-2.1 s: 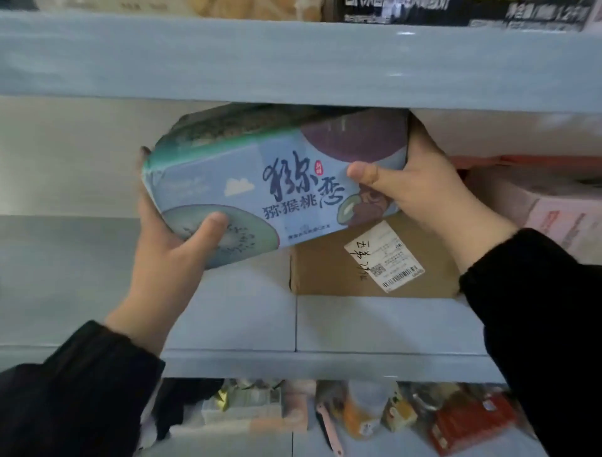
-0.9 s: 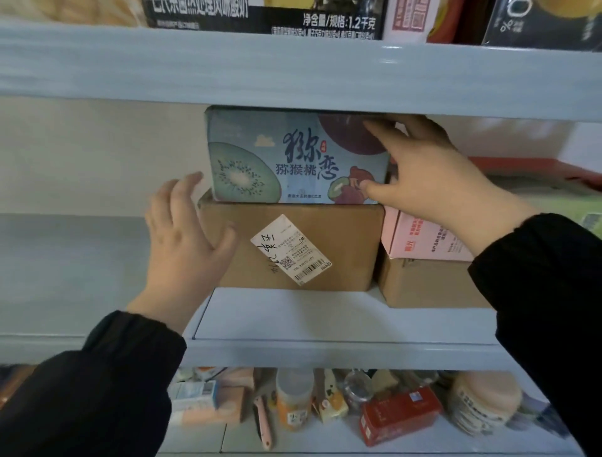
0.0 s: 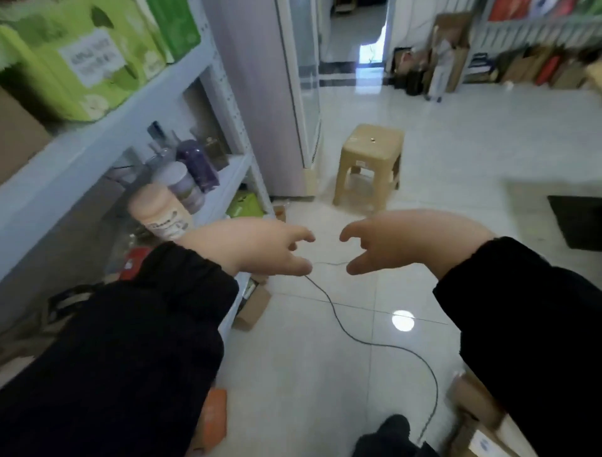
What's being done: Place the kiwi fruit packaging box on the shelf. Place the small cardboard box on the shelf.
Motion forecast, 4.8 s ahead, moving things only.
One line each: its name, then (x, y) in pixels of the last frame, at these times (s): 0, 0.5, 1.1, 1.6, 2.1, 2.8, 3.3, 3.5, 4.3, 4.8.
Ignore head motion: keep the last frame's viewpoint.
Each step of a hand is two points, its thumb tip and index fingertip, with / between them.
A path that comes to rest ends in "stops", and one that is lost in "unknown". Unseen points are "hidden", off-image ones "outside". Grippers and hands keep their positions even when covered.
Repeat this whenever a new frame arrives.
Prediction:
small taped cardboard box with white label: (482, 440) (482, 440) (482, 440) (482, 440) outside outside outside (592, 145) (92, 132) outside
left hand: (315, 265)/(319, 237) (503, 303)/(500, 295) (511, 321)/(508, 320) (491, 418)/(499, 412) (489, 445)/(495, 449) (571, 354)/(571, 352) (592, 188)/outside (548, 124)/(563, 87) outside unknown
right hand: (342, 267)/(337, 235) (518, 337)/(518, 326) (507, 371)/(509, 377) outside outside outside outside outside (115, 38)/outside outside

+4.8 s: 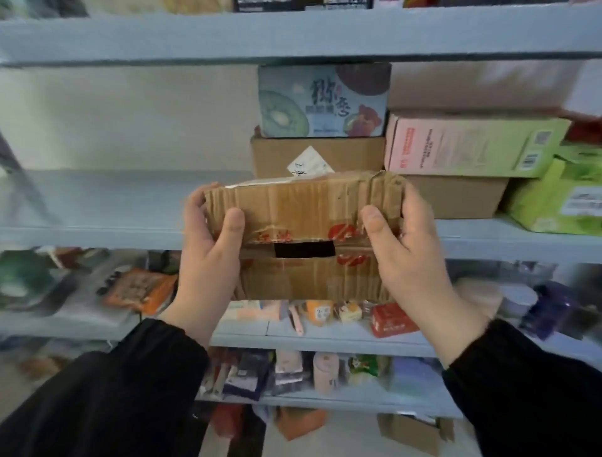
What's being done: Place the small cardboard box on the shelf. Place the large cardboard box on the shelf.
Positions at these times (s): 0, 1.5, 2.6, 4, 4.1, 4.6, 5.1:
small taped cardboard box with white label: (306, 236) (195, 173) hidden hidden hidden hidden hidden
left hand: (231, 206)/(224, 189) (174, 197)/(163, 180) outside outside outside outside unknown
right hand: (369, 209)/(376, 184) (237, 194)/(246, 192) outside unknown

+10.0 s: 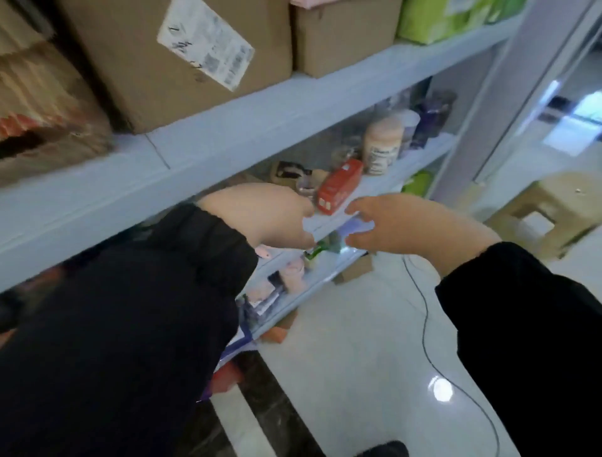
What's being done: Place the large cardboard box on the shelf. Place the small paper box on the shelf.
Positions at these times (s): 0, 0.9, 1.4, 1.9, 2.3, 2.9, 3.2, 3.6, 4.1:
left hand: (314, 237)/(309, 221) outside outside outside (544, 454)/(541, 450) outside outside outside outside
right hand: (345, 239)/(347, 215) outside outside outside outside outside outside outside outside

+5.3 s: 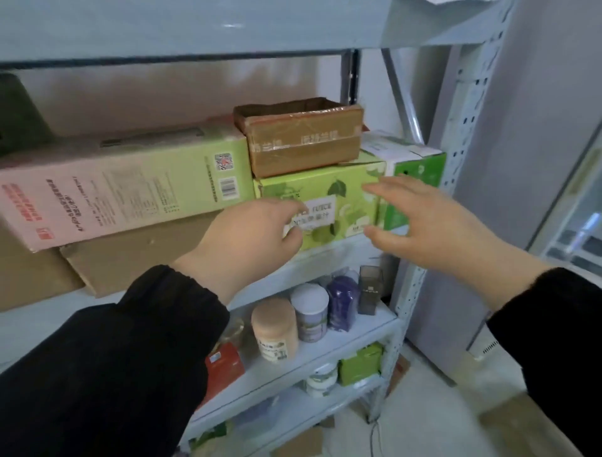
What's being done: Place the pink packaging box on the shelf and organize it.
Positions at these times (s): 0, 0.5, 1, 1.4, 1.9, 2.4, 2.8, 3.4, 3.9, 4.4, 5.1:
left hand: (297, 221)/(306, 200) outside unknown
right hand: (362, 226)/(362, 178) outside unknown

